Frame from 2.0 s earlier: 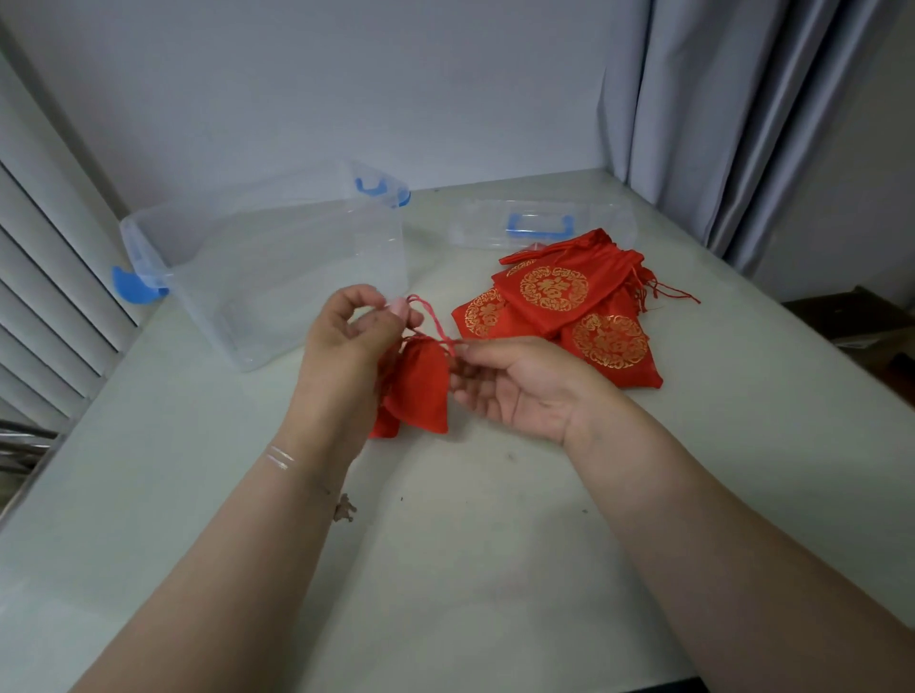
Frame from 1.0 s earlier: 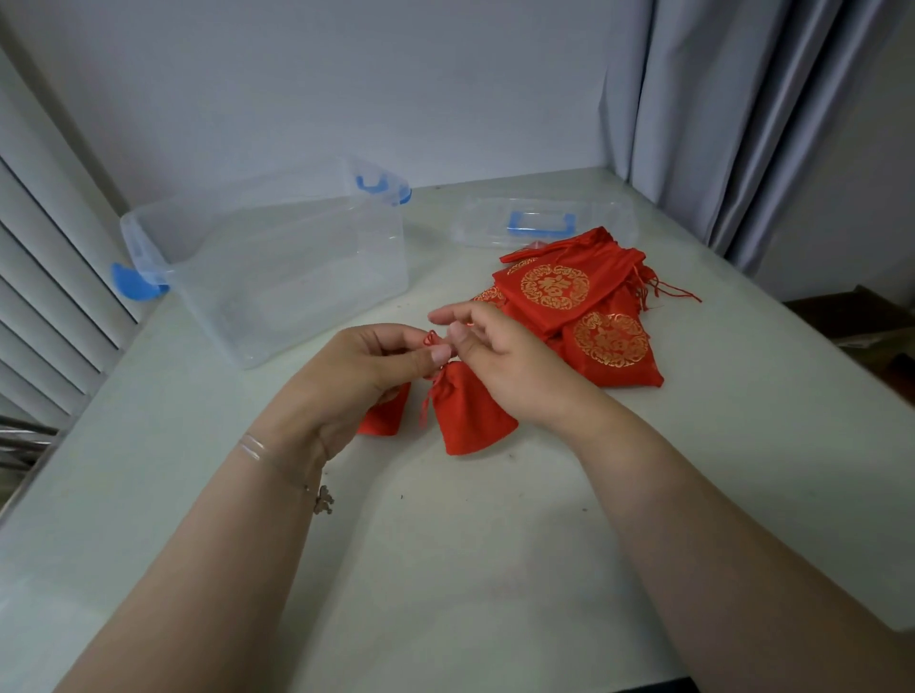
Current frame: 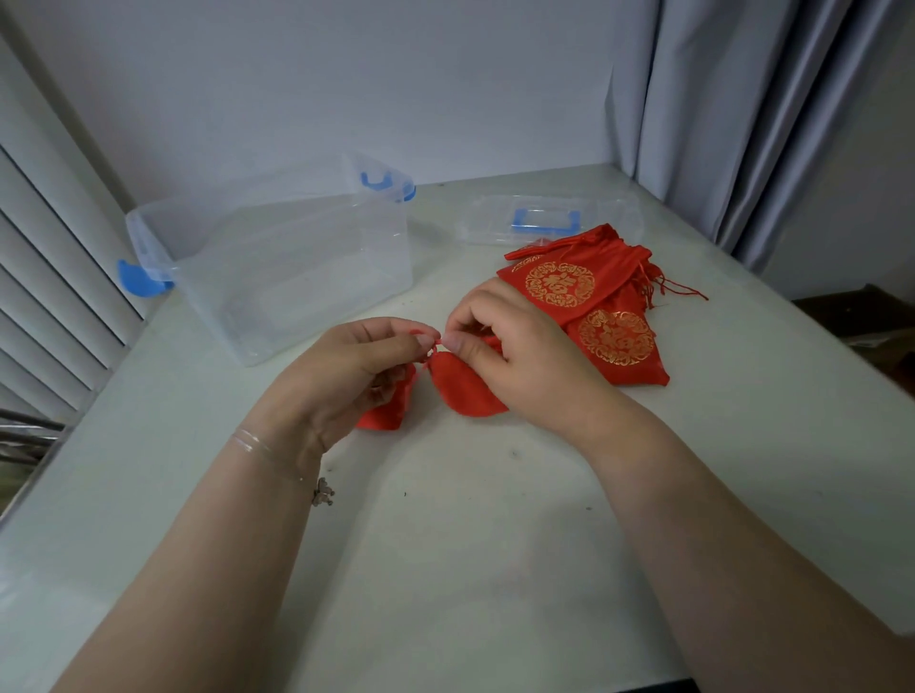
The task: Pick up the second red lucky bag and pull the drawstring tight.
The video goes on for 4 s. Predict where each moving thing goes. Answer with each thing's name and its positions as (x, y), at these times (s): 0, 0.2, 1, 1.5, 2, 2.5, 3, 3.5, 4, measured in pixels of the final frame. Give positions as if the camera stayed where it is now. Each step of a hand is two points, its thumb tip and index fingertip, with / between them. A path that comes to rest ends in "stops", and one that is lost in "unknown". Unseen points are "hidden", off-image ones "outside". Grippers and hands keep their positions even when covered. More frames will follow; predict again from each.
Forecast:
small plain red drawstring pouch: (465, 386) (467, 393) (452, 365) (488, 390) (482, 385) (481, 393) (464, 379) (389, 349) (397, 371)
left hand: (436, 348)/(440, 346) (442, 346)/(445, 345) (437, 351)/(434, 343) (443, 349)/(443, 341) (449, 349)/(463, 345) (452, 337)/(458, 331) (424, 325)/(425, 331) (380, 290)/(364, 274) (435, 384)/(416, 333)
right hand: (444, 333)/(450, 339) (444, 329)/(448, 342) (446, 344)/(445, 342) (455, 324)/(463, 354) (466, 315)/(459, 351) (459, 347)/(451, 340) (468, 340)/(472, 336) (510, 295)/(510, 280) (555, 300)/(577, 284)

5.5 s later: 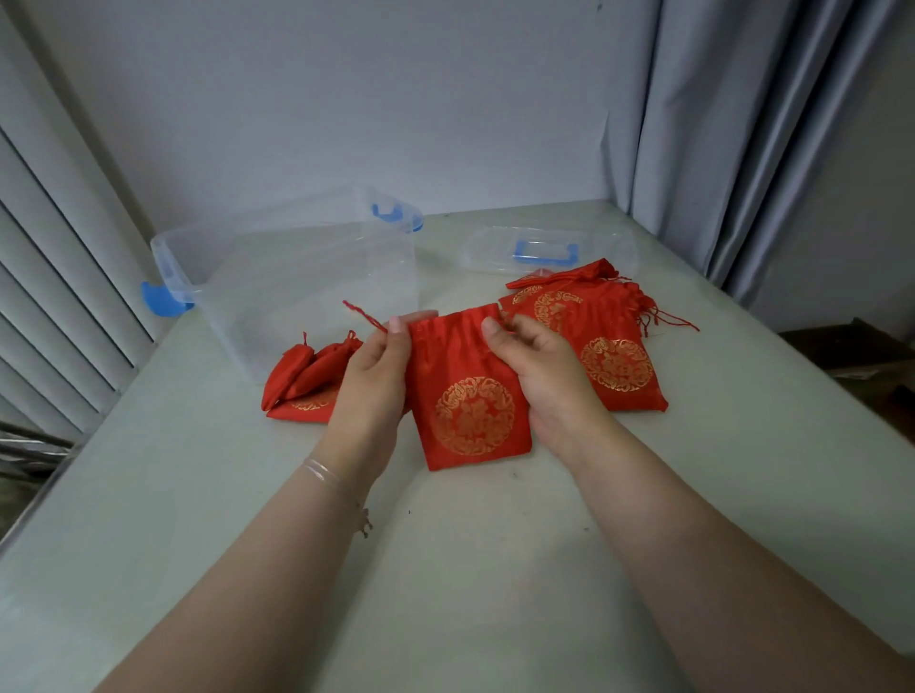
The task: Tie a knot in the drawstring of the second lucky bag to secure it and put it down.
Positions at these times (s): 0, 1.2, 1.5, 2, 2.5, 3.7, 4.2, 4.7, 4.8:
red lucky bag with gold emblem: (469, 393) (447, 419) (483, 440) (479, 485) (474, 483) (507, 495) (516, 462) (529, 458) (521, 470)
left hand: (405, 314)/(440, 321) (374, 316)/(415, 324) (404, 316)/(439, 349) (456, 343)/(472, 378) (474, 403)/(465, 412) (480, 401)/(484, 413) (467, 385)/(468, 390) (471, 404)/(450, 385) (472, 403)/(452, 383)
right hand: (480, 324)/(472, 327) (493, 309)/(490, 337) (474, 337)/(477, 365) (468, 351)/(479, 383) (452, 343)/(440, 353) (480, 323)/(470, 322) (468, 363)/(480, 375) (480, 382)/(464, 373) (482, 398)/(468, 392)

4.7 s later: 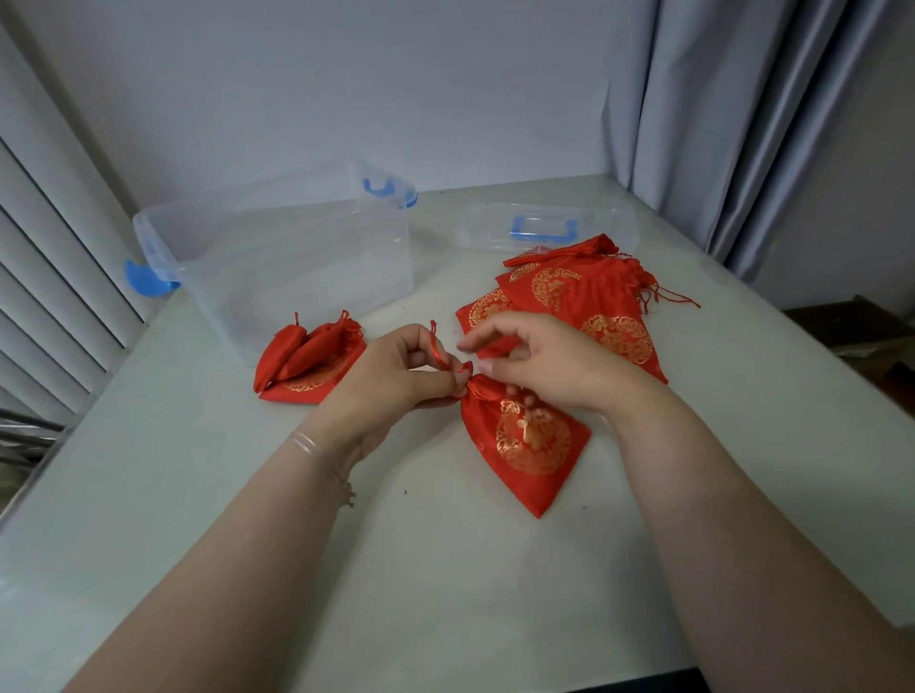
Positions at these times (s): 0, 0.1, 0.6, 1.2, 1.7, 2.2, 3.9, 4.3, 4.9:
red lucky bag with gold emblem: (526, 437) (518, 448) (470, 435) (449, 435) (502, 416) (430, 451) (458, 420) (432, 376) (422, 422)
left hand: (466, 383)/(445, 363) (468, 382)/(447, 362) (453, 347)/(447, 335) (452, 343)/(459, 330) (450, 348)/(470, 343) (438, 341)/(418, 361) (437, 353)/(437, 344) (438, 352)/(444, 347) (447, 364)/(457, 356)
right hand: (476, 360)/(459, 352) (479, 377)/(464, 371) (467, 359)/(472, 370) (467, 350)/(460, 347) (482, 343)/(484, 347) (450, 355)/(449, 360) (473, 325)/(451, 326) (472, 350)/(457, 365) (456, 349)/(452, 361)

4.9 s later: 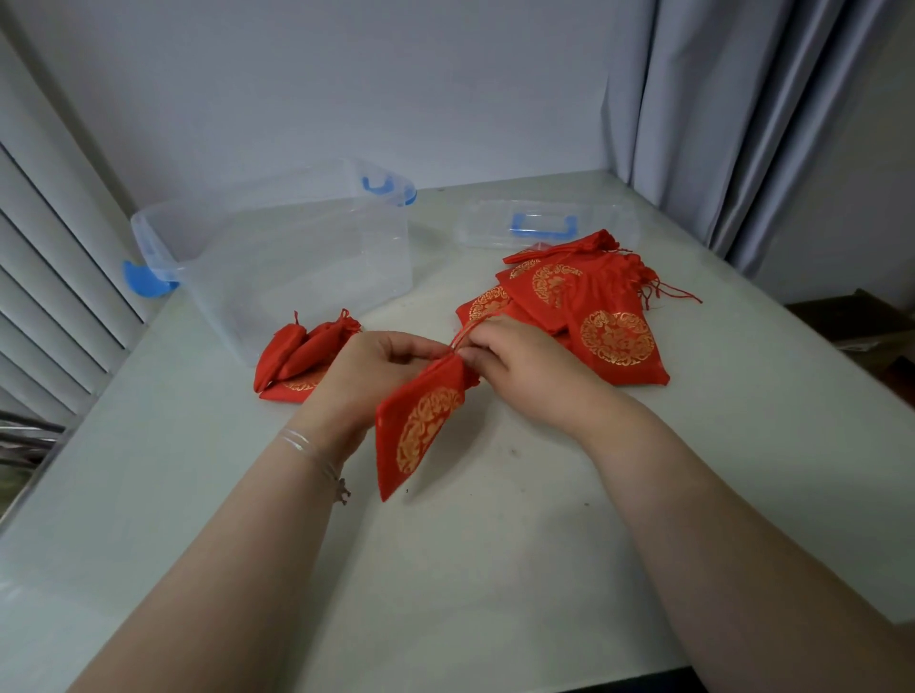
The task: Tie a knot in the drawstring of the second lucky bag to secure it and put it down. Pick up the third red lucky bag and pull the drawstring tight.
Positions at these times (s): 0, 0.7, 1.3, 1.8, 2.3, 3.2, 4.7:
red lucky bag with gold emblem: (423, 420) (431, 412) (431, 410) (437, 396) (446, 362) (271, 377) (313, 371)
red lucky bag with gold emblem: (616, 332) (616, 332) (616, 332) (616, 332) (616, 332) (622, 325) (467, 370)
left hand: (448, 362)/(458, 354) (444, 342)/(455, 335) (451, 333)/(463, 323) (445, 335)/(460, 329) (435, 330)/(435, 338) (368, 339)/(345, 308) (374, 299)/(429, 314)
right hand: (457, 347)/(453, 359) (456, 334)/(450, 328) (468, 344)/(457, 340) (468, 345)/(463, 349) (475, 332)/(478, 332) (563, 311)/(599, 288) (507, 287)/(518, 326)

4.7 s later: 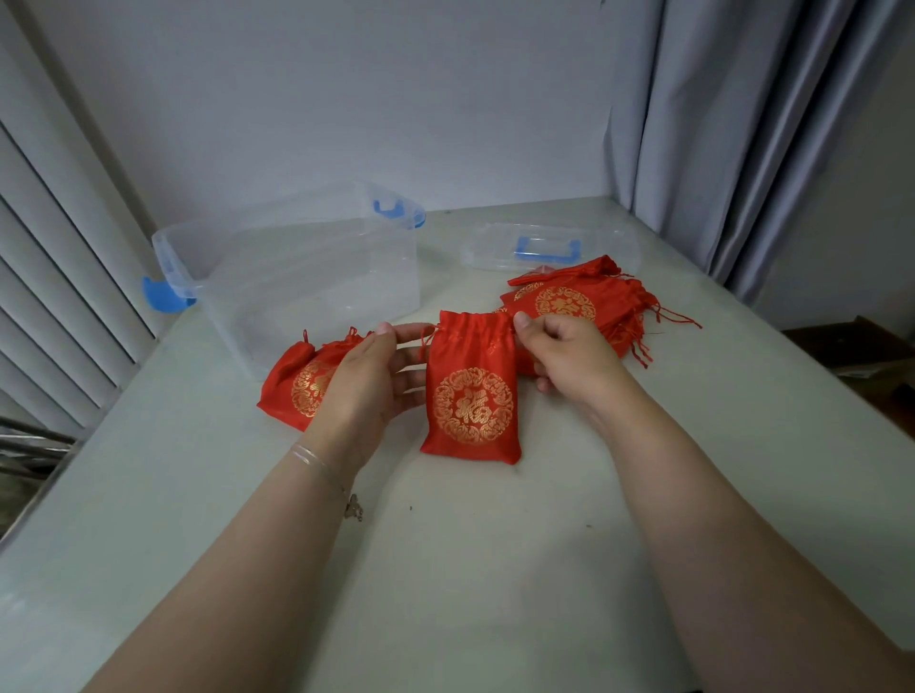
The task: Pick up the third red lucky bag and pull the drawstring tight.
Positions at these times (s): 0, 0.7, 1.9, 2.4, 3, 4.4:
red lucky bag with gold emblem: (473, 390) (467, 387) (479, 406) (464, 450) (463, 462) (468, 435)
left hand: (383, 319)/(436, 334) (362, 333)/(384, 340) (493, 359)/(479, 311) (482, 385)/(481, 333) (498, 402)/(481, 371) (463, 375)/(461, 361)
right hand: (512, 310)/(522, 348) (547, 285)/(542, 316) (480, 315)/(476, 318) (469, 328)/(461, 343) (488, 317)/(474, 332) (479, 336)/(459, 342)

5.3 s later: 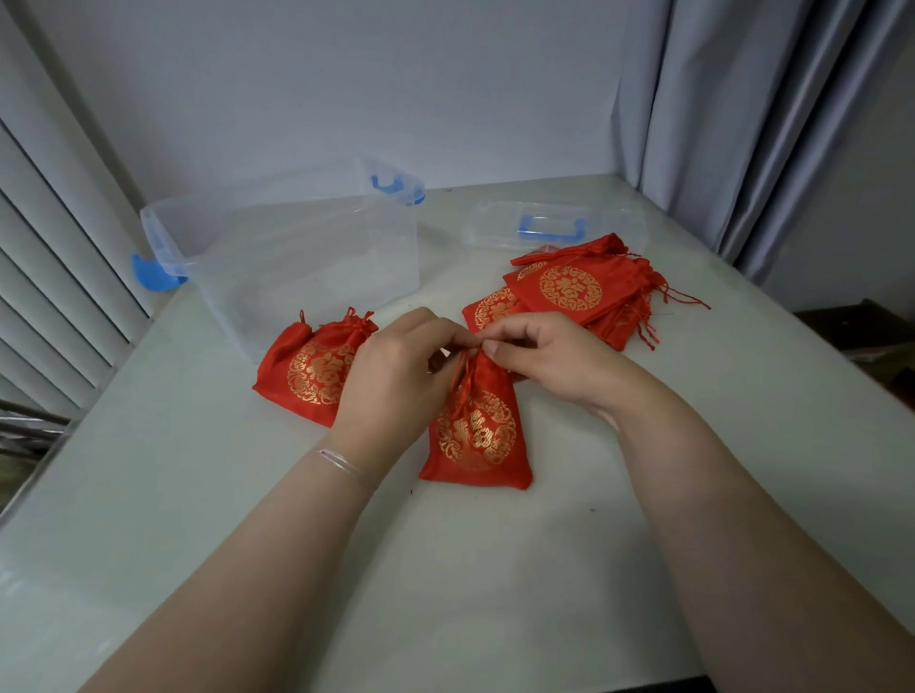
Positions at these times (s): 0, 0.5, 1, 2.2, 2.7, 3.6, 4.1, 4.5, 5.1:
red lucky bag with gold emblem: (478, 424) (478, 427) (479, 419) (451, 430) (452, 435) (446, 440) (446, 436) (446, 425) (450, 420)
left hand: (464, 349)/(474, 340) (464, 351)/(483, 345) (458, 340)/(479, 346) (450, 319)/(432, 350) (447, 341)/(453, 350) (458, 374)/(464, 367) (471, 360)/(469, 356) (457, 341)/(458, 338) (458, 354)/(458, 346)
right hand: (480, 347)/(462, 343) (488, 352)/(479, 358) (483, 340)/(482, 338) (461, 350)/(460, 347) (453, 356)/(446, 336) (453, 352)/(463, 355) (469, 322)/(450, 342) (469, 321)/(483, 346) (470, 335)/(465, 328)

